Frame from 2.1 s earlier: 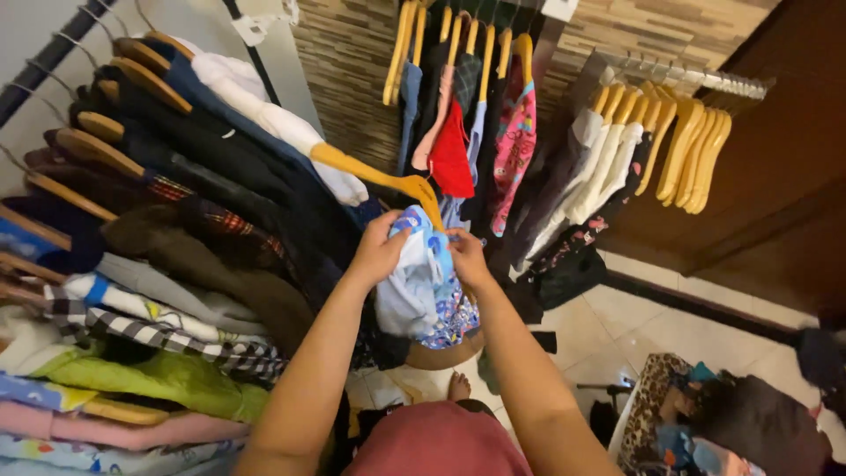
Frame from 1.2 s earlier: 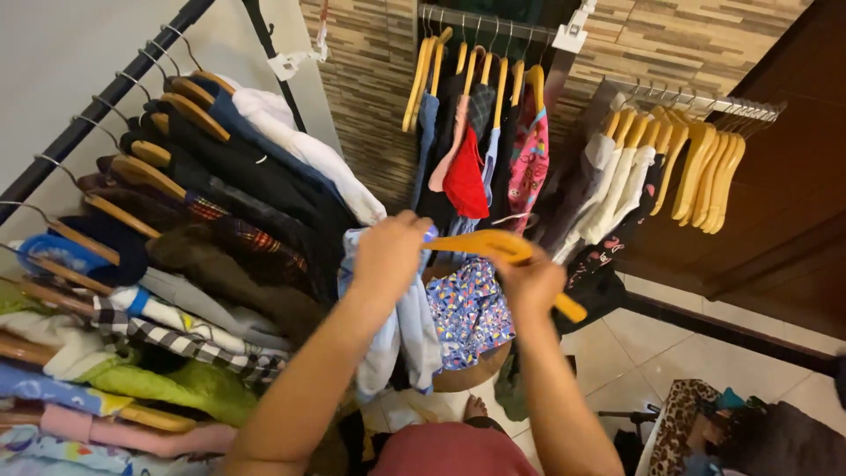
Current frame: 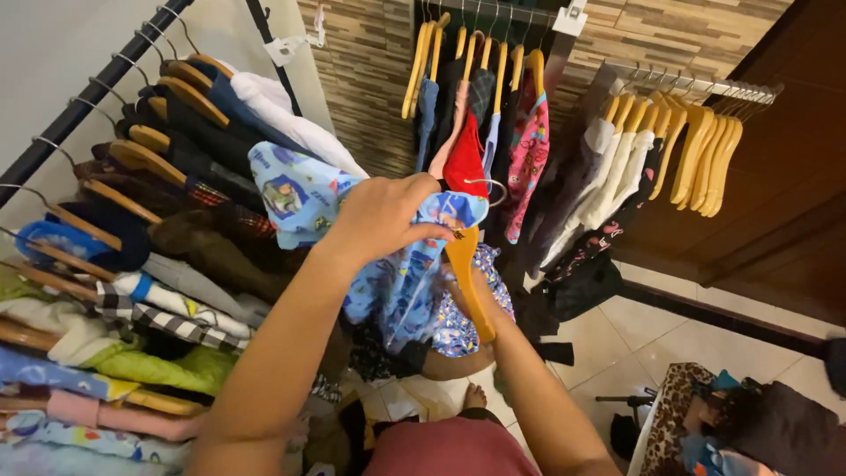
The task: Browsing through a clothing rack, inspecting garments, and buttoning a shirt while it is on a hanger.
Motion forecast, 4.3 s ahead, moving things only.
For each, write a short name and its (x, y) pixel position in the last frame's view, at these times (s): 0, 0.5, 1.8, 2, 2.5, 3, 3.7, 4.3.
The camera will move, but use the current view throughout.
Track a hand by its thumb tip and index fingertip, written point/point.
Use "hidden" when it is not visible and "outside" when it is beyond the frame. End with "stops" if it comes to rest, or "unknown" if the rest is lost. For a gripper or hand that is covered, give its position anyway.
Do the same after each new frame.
light blue cartoon-print shirt: (394, 271) (393, 259) (444, 280) (445, 286) (446, 284) (450, 281) (379, 265) (192, 417)
wooden hanger: (460, 242) (428, 209) (464, 225) (466, 222) (468, 220) (458, 212) (372, 165) outside
left hand: (448, 235)/(435, 191) (411, 214)/(379, 177) (457, 237)/(430, 214) (463, 245)/(435, 210) (447, 233)/(438, 210) (439, 218)/(419, 200) (372, 229)/(337, 228) (73, 433)/(85, 422)
right hand: (444, 278)/(441, 272) (499, 237)/(513, 204) (468, 238)/(474, 225) (468, 235)/(476, 221) (466, 236)/(474, 218) (464, 236)/(476, 215) (389, 175)/(392, 179) (45, 292)/(44, 267)

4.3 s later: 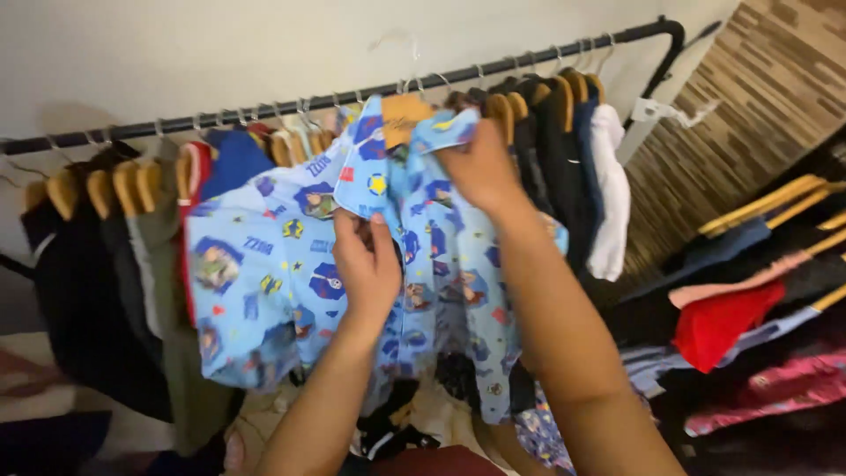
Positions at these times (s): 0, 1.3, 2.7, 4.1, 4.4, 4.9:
light blue cartoon-print shirt: (403, 264) (358, 253) stops
wooden hanger: (404, 119) (354, 149) stops
left hand: (371, 213)/(376, 214) (354, 235)/(356, 232) (363, 230)/(363, 224) (358, 220)/(360, 220) (365, 219)/(366, 219) (359, 221)/(358, 217)
right hand: (421, 139)/(428, 128) (375, 230)/(379, 230) (382, 230)/(411, 196) (382, 226)/(394, 205) (376, 224)/(385, 210) (374, 227)/(386, 226)

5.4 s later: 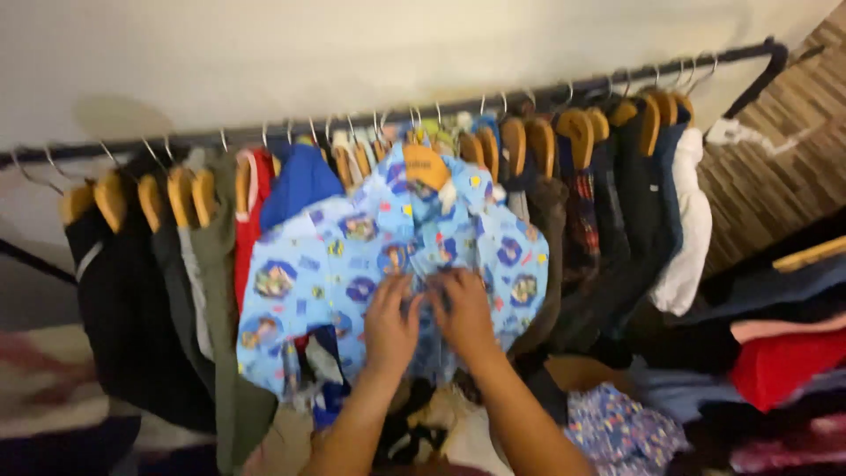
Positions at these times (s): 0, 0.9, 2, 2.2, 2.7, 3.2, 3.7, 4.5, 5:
left hand: (421, 294)/(411, 276) (395, 285)/(399, 285) (430, 336)/(414, 341) (422, 334)/(405, 339) (407, 368)/(408, 380) (427, 405)/(421, 390) (401, 381)/(388, 372) (433, 379)/(434, 373) (430, 381)/(434, 373)
right hand: (430, 289)/(430, 280) (469, 290)/(478, 276) (461, 359)/(467, 366) (463, 345)/(459, 352) (442, 372)/(441, 367) (434, 378)/(436, 375) (449, 380)/(451, 375) (449, 382)/(442, 382) (440, 386)/(443, 381)

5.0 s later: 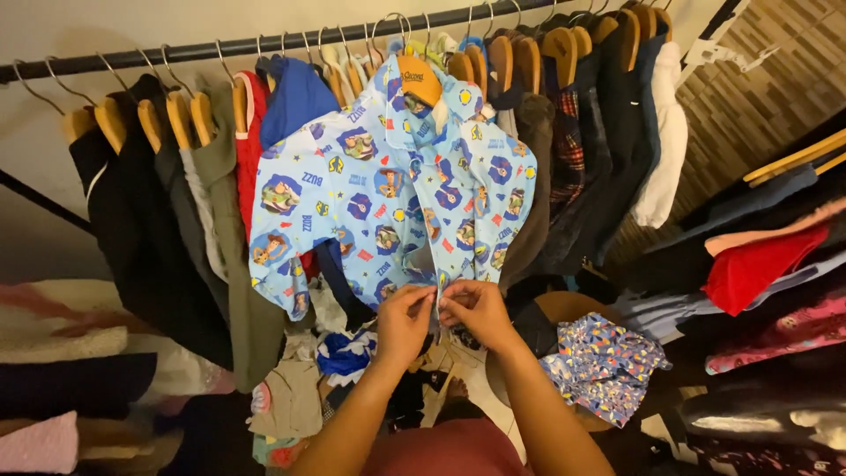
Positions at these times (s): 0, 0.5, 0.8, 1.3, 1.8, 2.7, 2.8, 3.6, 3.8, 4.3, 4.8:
left hand: (431, 296)/(434, 289) (428, 292)/(429, 289) (426, 297)/(427, 297) (411, 272)/(398, 261) (426, 264)/(418, 255) (414, 243)/(409, 236) (420, 248)/(417, 245) (402, 225)/(399, 221) (408, 224)/(406, 221) (418, 225)/(418, 222) (421, 230)/(422, 226)
right hand: (440, 301)/(443, 297) (433, 296)/(434, 299) (437, 293)/(443, 292) (441, 254)/(443, 254) (446, 249)/(440, 237) (446, 249)/(437, 242) (445, 249)/(436, 242) (417, 220)/(414, 217) (422, 224)/(427, 226) (427, 227)/(430, 226) (430, 235)/(432, 226)

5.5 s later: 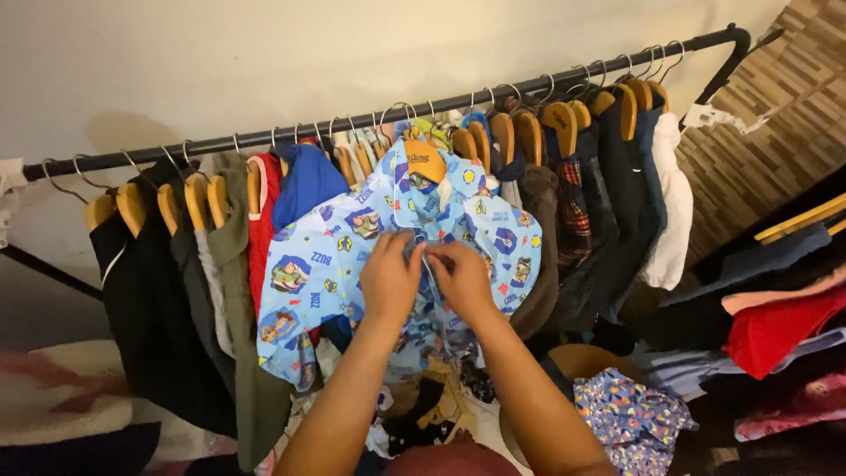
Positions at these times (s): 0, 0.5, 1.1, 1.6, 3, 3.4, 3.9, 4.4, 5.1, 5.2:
left hand: (421, 242)/(413, 238) (408, 232)/(413, 238) (413, 227)/(415, 231) (401, 215)/(396, 217) (424, 210)/(417, 197) (427, 209)/(416, 197) (432, 203)/(422, 189) (429, 203)/(418, 190) (425, 199)/(416, 199) (416, 198)/(398, 215)
right hand: (426, 257)/(423, 251) (423, 242)/(429, 248) (438, 226)/(445, 236) (466, 215)/(465, 220) (448, 213)/(452, 211) (436, 213)/(444, 208) (441, 202)/(443, 198) (447, 202)/(443, 197) (431, 207)/(432, 204) (431, 206)/(431, 205)

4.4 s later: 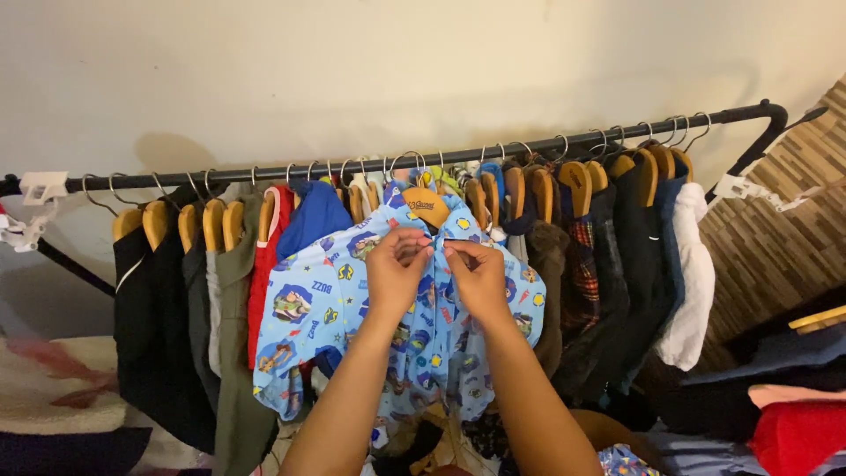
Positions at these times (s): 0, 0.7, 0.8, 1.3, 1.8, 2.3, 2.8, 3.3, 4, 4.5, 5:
left hand: (430, 250)/(421, 235) (427, 245)/(418, 245) (419, 243)/(398, 258) (409, 263)/(403, 263) (422, 306)/(416, 303) (430, 316)/(438, 308) (429, 315)/(425, 301) (428, 311)/(434, 303) (428, 299)/(431, 297) (404, 359)/(406, 357) (435, 377)/(426, 368)
right hand: (449, 251)/(446, 245) (433, 253)/(434, 250) (435, 252)/(435, 251) (421, 296)/(439, 283) (449, 303)/(453, 296) (439, 314)/(447, 307) (453, 312)/(456, 300) (457, 313)/(454, 303) (445, 312)/(454, 299) (436, 367)/(446, 362) (453, 375)/(451, 366)

